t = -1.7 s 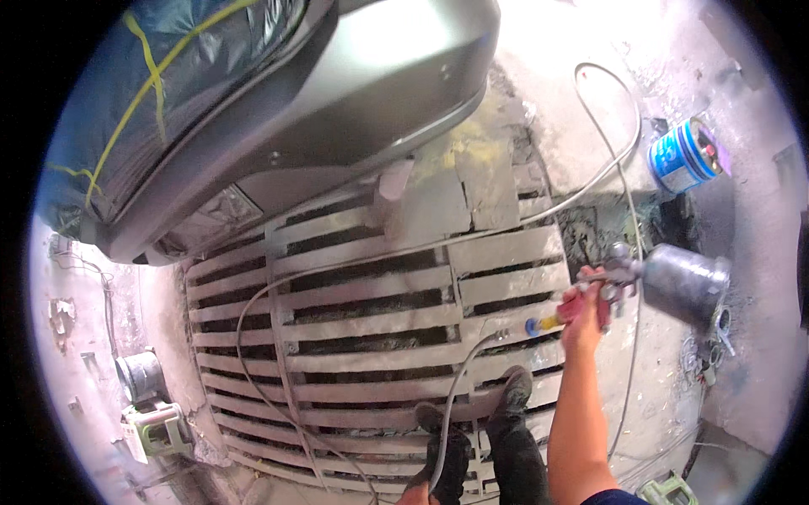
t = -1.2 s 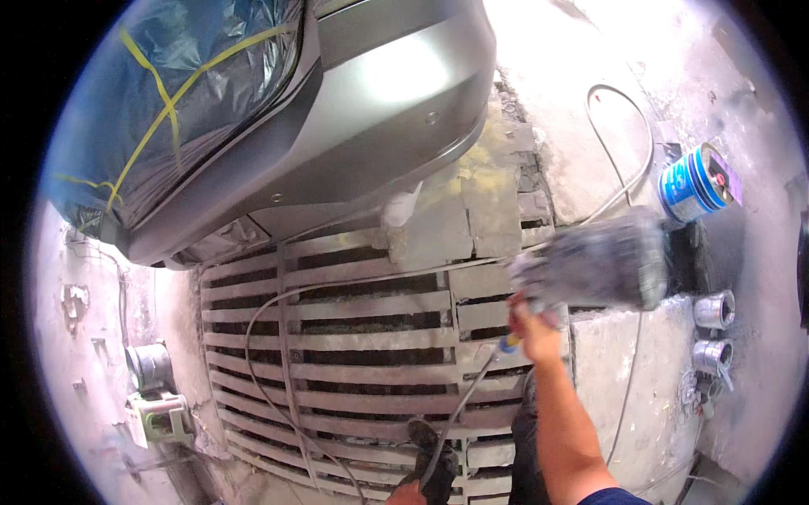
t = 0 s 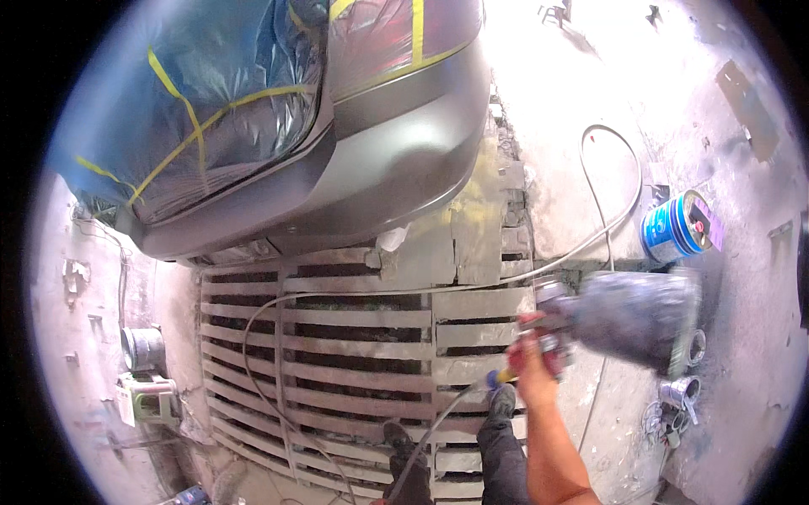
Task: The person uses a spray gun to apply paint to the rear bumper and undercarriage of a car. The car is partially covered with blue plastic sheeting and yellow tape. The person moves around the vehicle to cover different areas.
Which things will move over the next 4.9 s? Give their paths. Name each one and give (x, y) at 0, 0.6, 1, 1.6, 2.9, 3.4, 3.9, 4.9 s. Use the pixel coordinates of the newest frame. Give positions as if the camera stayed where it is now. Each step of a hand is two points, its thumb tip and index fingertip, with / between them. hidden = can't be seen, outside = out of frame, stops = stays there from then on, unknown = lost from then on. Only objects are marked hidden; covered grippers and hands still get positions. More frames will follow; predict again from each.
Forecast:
paint spray gun with grey cup: (594, 318) (678, 258) (553, 328) (704, 281) (636, 202) (526, 285) (561, 223) (531, 241)
long grey air hose: (432, 429) (457, 432) (427, 450) (451, 427) (538, 365) (502, 381) (486, 370) (485, 380)
left hand: (392, 504)/(390, 503) outside outside (383, 492)/(378, 493) (541, 432)/(531, 430) (491, 422)/(483, 420) (481, 428)/(471, 432) (485, 432)/(475, 436)
right hand: (527, 335)/(527, 321) (632, 282)/(626, 278) (508, 352)/(513, 343) (643, 320)/(638, 299) (611, 225)/(605, 219) (525, 298)/(520, 291) (541, 248)/(533, 246) (514, 285)/(506, 277)

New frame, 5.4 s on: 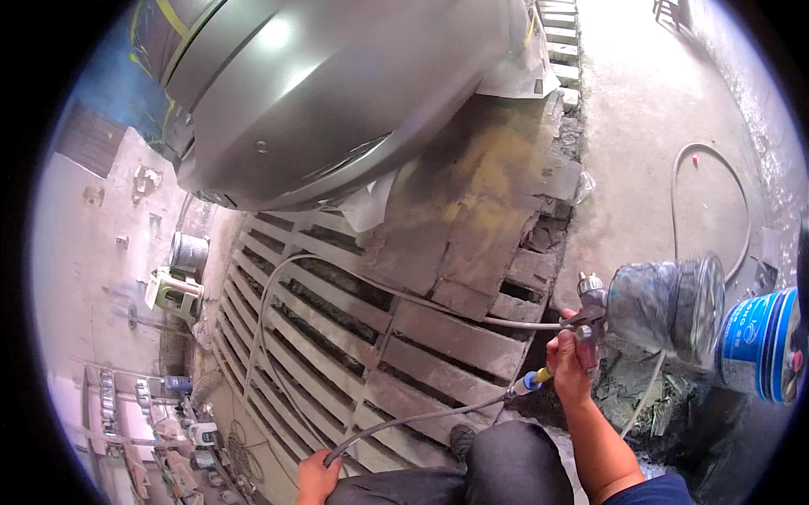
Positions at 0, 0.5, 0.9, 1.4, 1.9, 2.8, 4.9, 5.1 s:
paint spray gun with grey cup: (628, 309) (593, 193) (645, 206) (632, 126) (635, 108) (594, 107) (625, 134) (667, 106)
long grey air hose: (411, 419) (428, 398) (441, 385) (476, 371) (552, 329) (536, 320) (551, 332) (562, 310)
left hand: (338, 461)/(331, 457) (344, 452)/(336, 447) (365, 452)/(359, 446) (396, 461)/(395, 460) (528, 446)/(519, 439) (520, 411)/(499, 408) (508, 409)/(496, 410) (512, 399)/(501, 399)
right hand: (557, 336)/(565, 317) (553, 239)/(549, 246) (585, 254)/(582, 242) (595, 181)/(588, 173) (616, 137)/(608, 140) (576, 137)/(577, 150) (599, 197)/(598, 196) (639, 145)/(635, 139)

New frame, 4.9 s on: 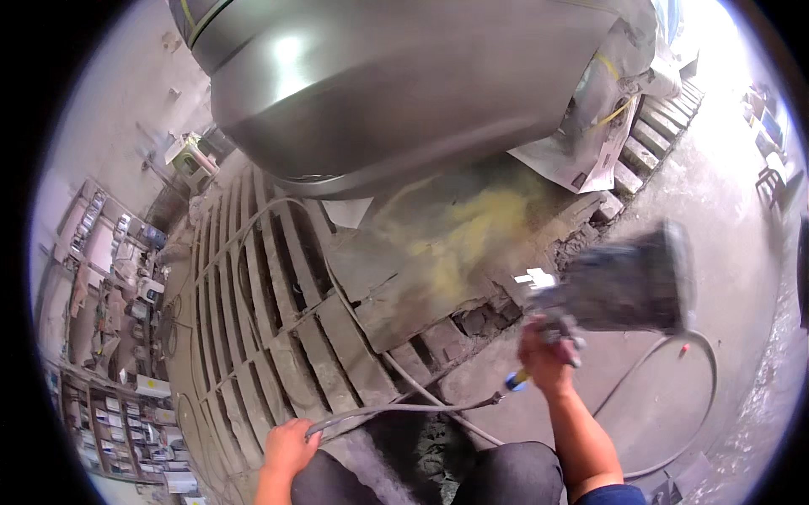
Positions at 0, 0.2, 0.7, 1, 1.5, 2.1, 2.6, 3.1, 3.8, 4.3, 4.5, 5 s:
paint spray gun with grey cup: (594, 297) (670, 299) (560, 268) (692, 220) (592, 300) (690, 264) (691, 328) (465, 378) outside (766, 227) (788, 191) (583, 331)
long grey air hose: (398, 408) (419, 399) (414, 401) (440, 382) (419, 399) (421, 376) (401, 382) (342, 415) (337, 492) (413, 489) (448, 490) outside
left hand: (320, 435)/(313, 428) (327, 431)/(321, 424) (329, 426)/(326, 421) (331, 425)/(327, 418) (336, 425)/(330, 417) (333, 417)/(327, 412) (320, 417)/(318, 412) (286, 449)/(282, 443) outside outside outside outside
right hand: (510, 340)/(513, 337) (601, 317)/(606, 307) (497, 341)/(489, 325) (641, 247)/(633, 254) (514, 347)/(516, 338) (608, 277)/(605, 271) (572, 337)/(580, 315) (377, 370)/(388, 352) outside/(379, 475) (688, 274)/(673, 275) (742, 224)/(728, 227) (502, 406)/(497, 397)

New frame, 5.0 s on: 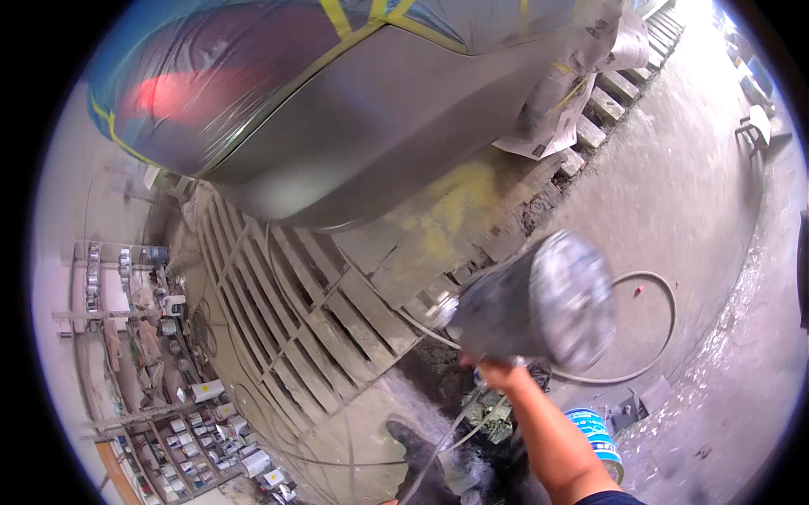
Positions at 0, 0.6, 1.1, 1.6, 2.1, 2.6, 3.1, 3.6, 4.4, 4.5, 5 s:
paint spray gun with grey cup: (518, 313) (606, 262) (709, 190) (704, 197) (701, 214) (703, 216) (556, 351) (588, 334) (577, 374) (501, 354) (713, 318)
long grey air hose: (442, 442) (473, 401) (500, 366) (508, 395) (510, 399) (507, 395) (466, 442) (464, 431) (454, 439) (443, 439) (459, 425)
left hand: outside/(401, 504) (434, 481)/(418, 479) (458, 468)/(444, 470) (443, 476)/(436, 472) (449, 475)/(441, 474) (452, 484)/(441, 483) outside/(418, 503) outside/(413, 499) outside/(402, 504) stops
right hand: (473, 358)/(470, 353) (552, 295)/(549, 287) (670, 204)/(660, 206) (658, 232)/(653, 232) (645, 242)/(645, 242) (641, 240)/(640, 237) (498, 355)/(499, 348) (490, 344)/(497, 331) (448, 388)/(456, 361) (397, 396)/(399, 374) (628, 331)/(625, 309)

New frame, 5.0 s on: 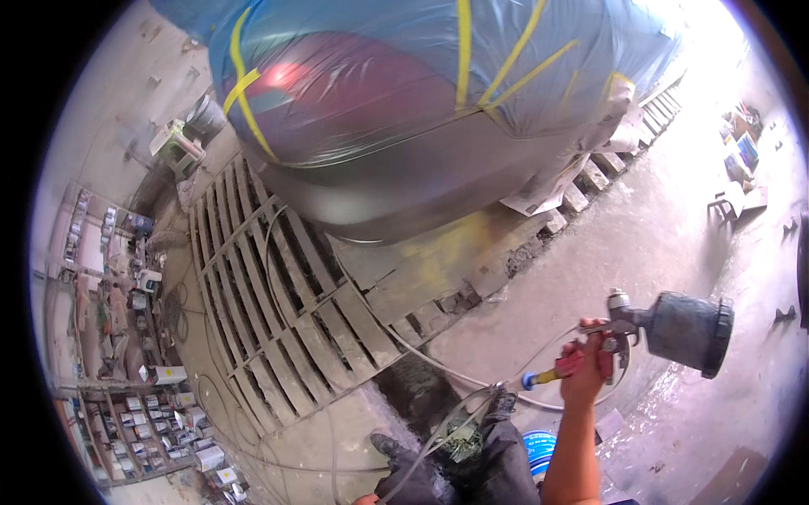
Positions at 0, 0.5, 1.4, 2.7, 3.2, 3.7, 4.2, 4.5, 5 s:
paint spray gun with grey cup: (651, 328) (647, 269) (706, 248) (593, 190) (649, 185) (685, 233) (705, 227) (712, 232) (670, 331)
long grey air hose: (440, 429) (459, 437) (512, 375) (575, 372) (581, 370) (575, 362) (587, 364) (587, 366) (563, 409)
left hand: outside/(378, 503) (399, 490)/(390, 487) (439, 408)/(424, 414) (571, 414)/(555, 431) (570, 416)/(553, 431) (569, 411)/(548, 425) (564, 421)/(548, 432) (557, 431)/(541, 439) (527, 448)/(512, 448)
right hand: (595, 334)/(593, 322) (597, 303)/(594, 296) (677, 260)/(673, 259) (593, 221)/(593, 226) (641, 212)/(634, 214) (659, 240)/(657, 233) (680, 244)/(676, 239) (681, 248)/(679, 240) (656, 341)/(654, 336)

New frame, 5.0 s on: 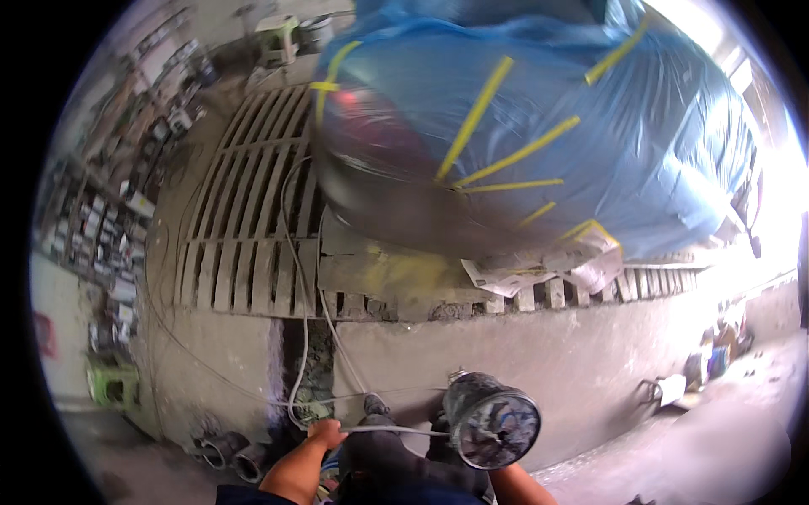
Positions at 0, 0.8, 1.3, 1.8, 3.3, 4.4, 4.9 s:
paint spray gun with grey cup: (487, 417) (508, 418) (475, 341) (229, 206) (123, 195) (98, 421) (86, 394)
long grey air hose: (392, 429) (373, 429) (328, 421) (242, 381) (152, 307) (132, 345) (146, 294)
left hand: (347, 436)/(338, 430) (316, 442)/(312, 437) (267, 433)/(266, 428) (197, 395)/(195, 390) (127, 311)/(130, 310) (120, 309)/(126, 310) (121, 301)/(126, 300)
right hand: (471, 415)/(471, 410) (444, 423)/(443, 424) (394, 380)/(392, 356) (211, 277)/(222, 258) (122, 220)/(127, 207) (95, 380)/(99, 380) (86, 358)/(90, 359)

